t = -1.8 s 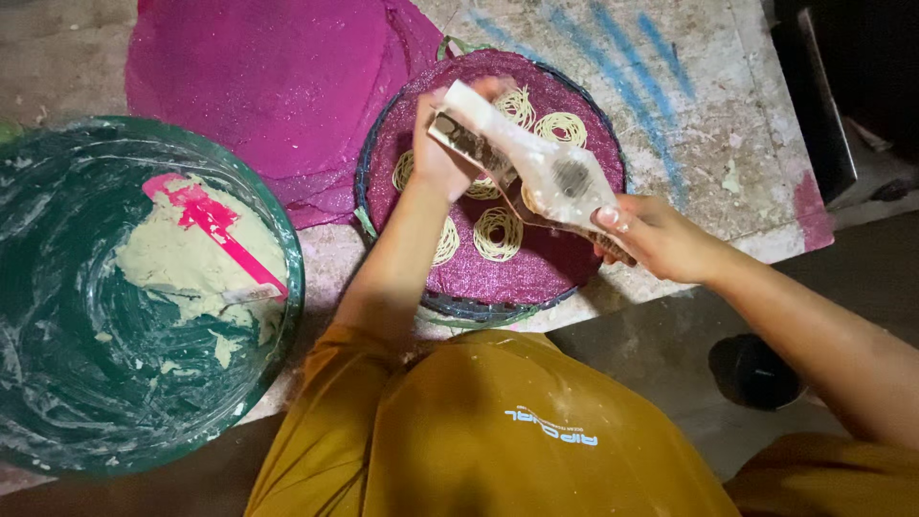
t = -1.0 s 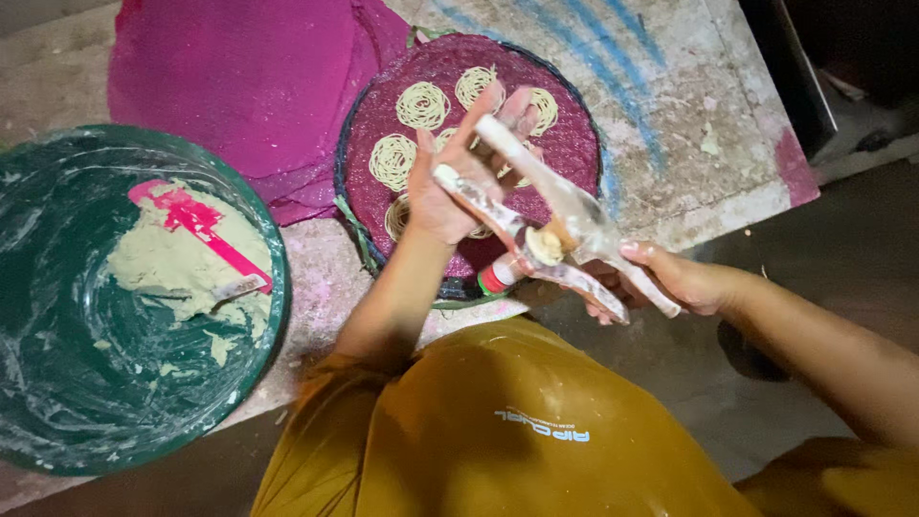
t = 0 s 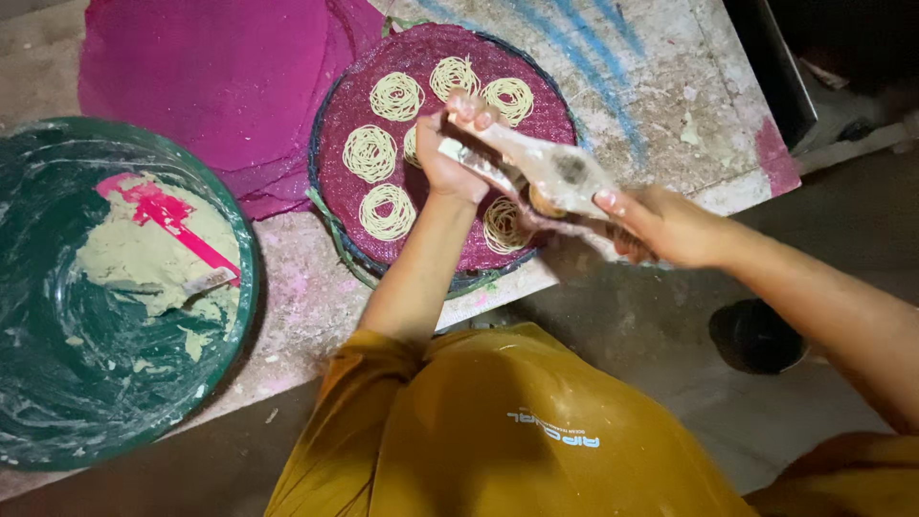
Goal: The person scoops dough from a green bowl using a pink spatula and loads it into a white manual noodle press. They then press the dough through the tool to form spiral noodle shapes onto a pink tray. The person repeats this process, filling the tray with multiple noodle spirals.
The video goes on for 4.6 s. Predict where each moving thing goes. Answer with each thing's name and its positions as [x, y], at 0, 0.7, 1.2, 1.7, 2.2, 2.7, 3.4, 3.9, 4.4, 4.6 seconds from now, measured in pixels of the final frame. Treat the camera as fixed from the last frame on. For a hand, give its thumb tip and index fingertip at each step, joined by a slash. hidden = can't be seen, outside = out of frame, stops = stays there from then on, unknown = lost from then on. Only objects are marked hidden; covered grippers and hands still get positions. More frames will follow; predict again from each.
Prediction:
white manual noodle press: [554, 178] [576, 139] [594, 144] [585, 102] [588, 84] [605, 79] [695, 132] [703, 144] [703, 156] [701, 161]
round pink mesh sheet: [205, 75] [205, 75] [205, 75] [205, 75] [205, 75] [205, 75] [217, 32] [213, 11] [444, 106] [452, 120]
left hand: [442, 108]/[452, 113] [497, 192]/[502, 149] [454, 53]/[505, 56] [463, 35]/[483, 61] [466, 18]/[492, 37] [526, 75]/[555, 114] [306, 120]/[275, 74] [269, 27]/[264, 10] [490, 179]/[504, 162] [498, 203]/[513, 183]
right hand: [603, 193]/[617, 241] [613, 174]/[609, 196] [643, 156]/[633, 210] [632, 115]/[640, 144] [638, 100]/[646, 117] [644, 111]/[655, 139] [716, 178]/[670, 169] [717, 195]/[665, 186] [722, 211]/[670, 192] [717, 217]/[662, 202]

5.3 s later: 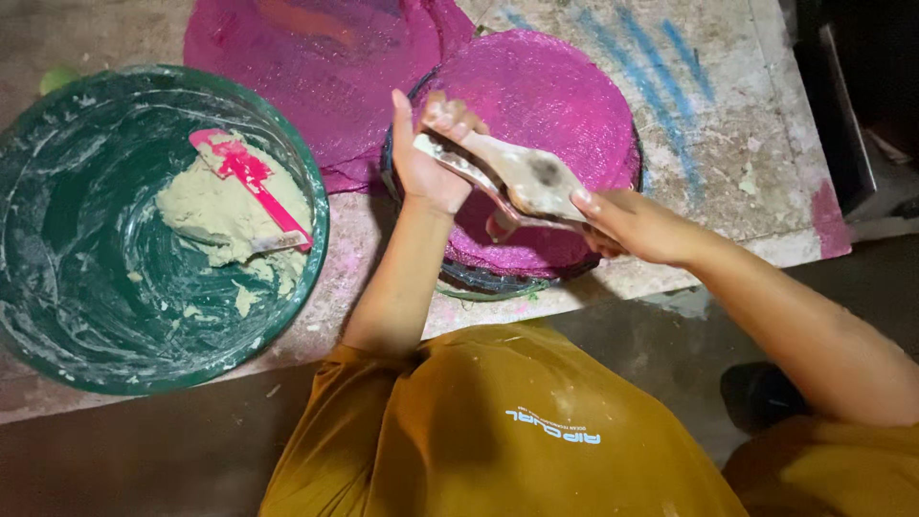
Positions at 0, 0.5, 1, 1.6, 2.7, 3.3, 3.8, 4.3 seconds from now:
white manual noodle press: [531, 181] [508, 166] [506, 150] [530, 113] [350, 362] [136, 237] [77, 268] [80, 266]
left hand: [392, 91]/[430, 118] [372, 100]/[408, 128] [373, 85]/[407, 107] [458, 185]/[450, 142] [303, 310]/[293, 324] [159, 283]/[169, 272] [115, 289]/[58, 260] [114, 277]/[59, 253]
right hand: [576, 195]/[601, 243] [542, 179]/[557, 189] [548, 163]/[558, 161] [566, 139]/[573, 169] [416, 379]/[432, 357] [267, 183]/[244, 159] [321, 241]/[317, 230] [261, 221]/[255, 216]

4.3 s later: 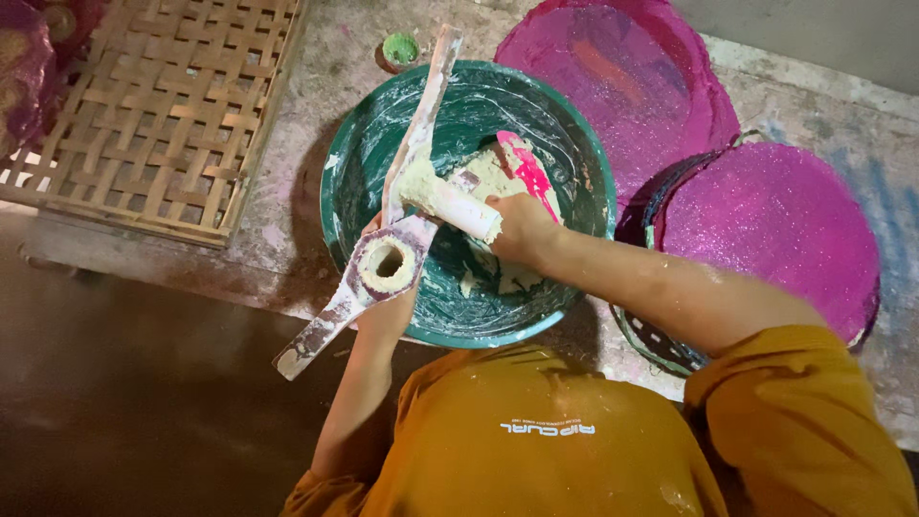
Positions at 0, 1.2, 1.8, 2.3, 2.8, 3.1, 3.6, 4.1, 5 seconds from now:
white manual noodle press: [405, 223] [504, 218] [488, 211] [510, 223] [451, 162] [478, 166] [508, 209] [493, 208] [418, 143]
dough-covered wooden spreader: hidden [612, 232] [577, 252] [562, 259] [520, 251] [538, 205] [546, 213] [558, 226] [493, 243]
left hand: [424, 241]/[396, 206] [519, 243]/[507, 193] [503, 238]/[500, 201] [523, 246]/[516, 204] [475, 170]/[456, 109] [501, 182]/[456, 108] [520, 234]/[521, 171] [506, 248]/[503, 196] [441, 169]/[417, 115]
right hand: [491, 227]/[485, 219] [664, 227]/[626, 203] [656, 270]/[625, 248] [610, 278]/[588, 254] [566, 275]/[542, 239] [560, 233]/[549, 200] [575, 246]/[576, 236] [657, 232]/[646, 226] [543, 267]/[518, 234]

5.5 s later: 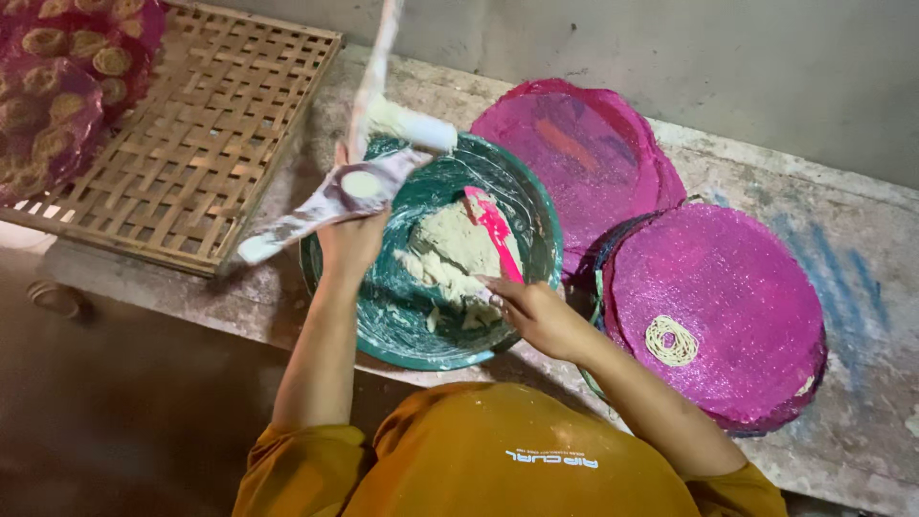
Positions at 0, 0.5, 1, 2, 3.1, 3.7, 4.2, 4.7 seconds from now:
white manual noodle press: [362, 172] [667, 324] [765, 432] [834, 368] [735, 340] [756, 331] [744, 322] [744, 322]
round dark-rimmed steamer tray: [709, 320] [709, 320] [709, 320] [685, 321] [747, 302] stops
left hand: [390, 202]/[353, 145] [599, 371]/[600, 348] [741, 437]/[730, 420] [587, 323]/[578, 291] [657, 229]/[679, 231] [666, 228]/[690, 233] [650, 264]/[664, 299] [650, 251]/[677, 242]
right hand: [505, 308]/[483, 280] [839, 324]/[755, 220] [837, 474]/[847, 432] [868, 464]/[776, 391] [788, 384]/[740, 424] [807, 381]/[775, 426] [808, 366]/[761, 379] [811, 377]/[748, 382]

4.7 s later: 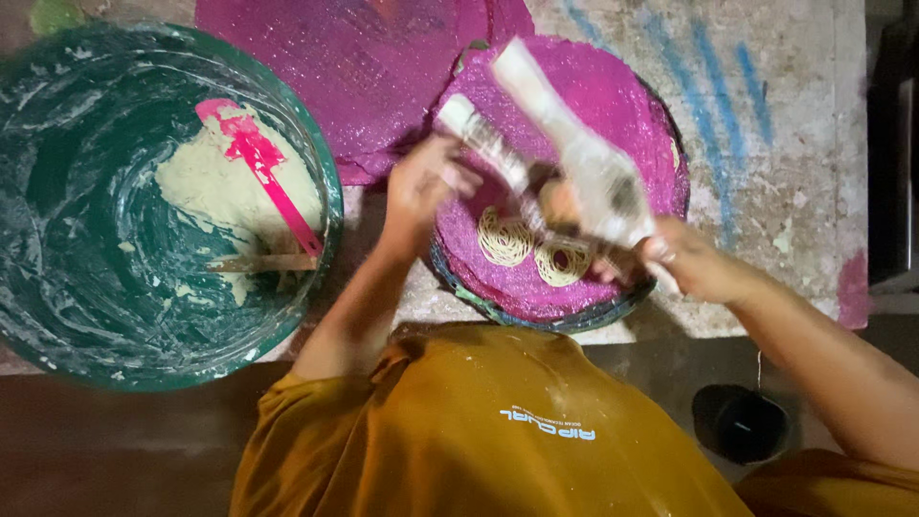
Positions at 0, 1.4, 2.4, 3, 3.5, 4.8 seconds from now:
white manual noodle press: [592, 187] [535, 102] [559, 78] [531, 38] [553, 36] [693, 156]
round pink mesh sheet: [557, 172] [557, 172] [557, 172] [557, 172] [557, 172] [569, 200]
round dark-rimmed steamer tray: [554, 184] [554, 184] [554, 184] [554, 184] [554, 184] [571, 214]
left hand: [420, 150]/[477, 113] outside outside outside outside [472, 276]/[444, 234]
right hand: [651, 245]/[603, 251] [587, 129]/[582, 163] [614, 98]/[604, 165] [579, 65]/[584, 113] [597, 57]/[603, 102] [741, 200]/[663, 200]

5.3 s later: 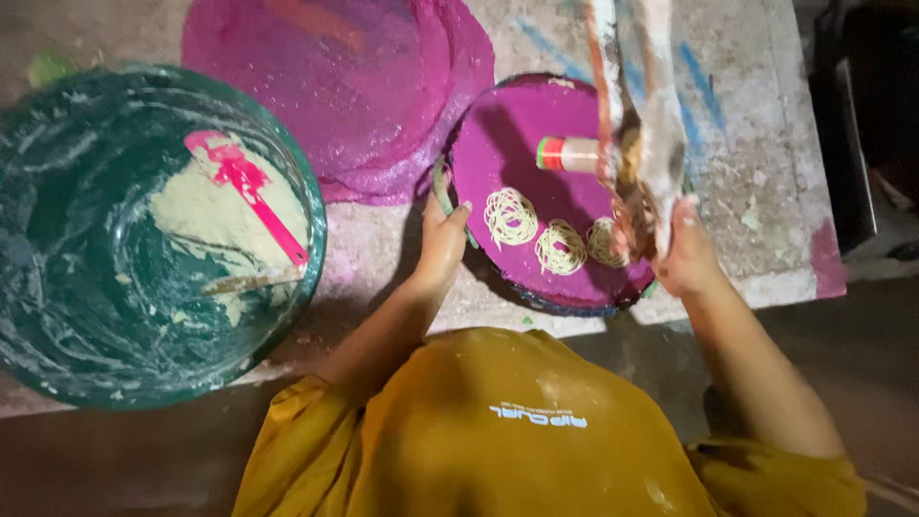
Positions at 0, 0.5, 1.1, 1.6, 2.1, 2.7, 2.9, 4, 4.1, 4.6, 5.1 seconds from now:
white manual noodle press: [643, 151] [701, 202] [595, 181] [672, 187] [782, 223] [782, 198] [767, 193] [502, 167] [515, 166] [522, 149] [524, 123]
round pink mesh sheet: [553, 190] [543, 189] [538, 190] [567, 182] [557, 192] [594, 190] [575, 194] [563, 188] stops
round dark-rimmed steamer tray: [557, 198] [543, 197] [542, 196] [565, 188] [557, 196] [592, 194] [574, 199] [561, 191] stops
left hand: [469, 204]/[449, 168] [438, 218]/[438, 189] [428, 221]/[378, 177] [463, 176]/[450, 163] [462, 152]/[462, 124] [480, 175]/[481, 136] [459, 192]/[460, 155] [372, 74]/[406, 102] [384, 78]/[415, 105] [388, 68]/[419, 96] [432, 99]/[483, 126]
right hand: [698, 195]/[623, 196] [744, 252]/[667, 233] [655, 221]/[591, 242] [722, 233]/[636, 226] [701, 252]/[722, 241] [718, 225]/[745, 214] [705, 228]/[730, 211] [537, 186]/[554, 218] [549, 180]/[573, 220] [558, 165]/[577, 194] [559, 150]/[561, 153]

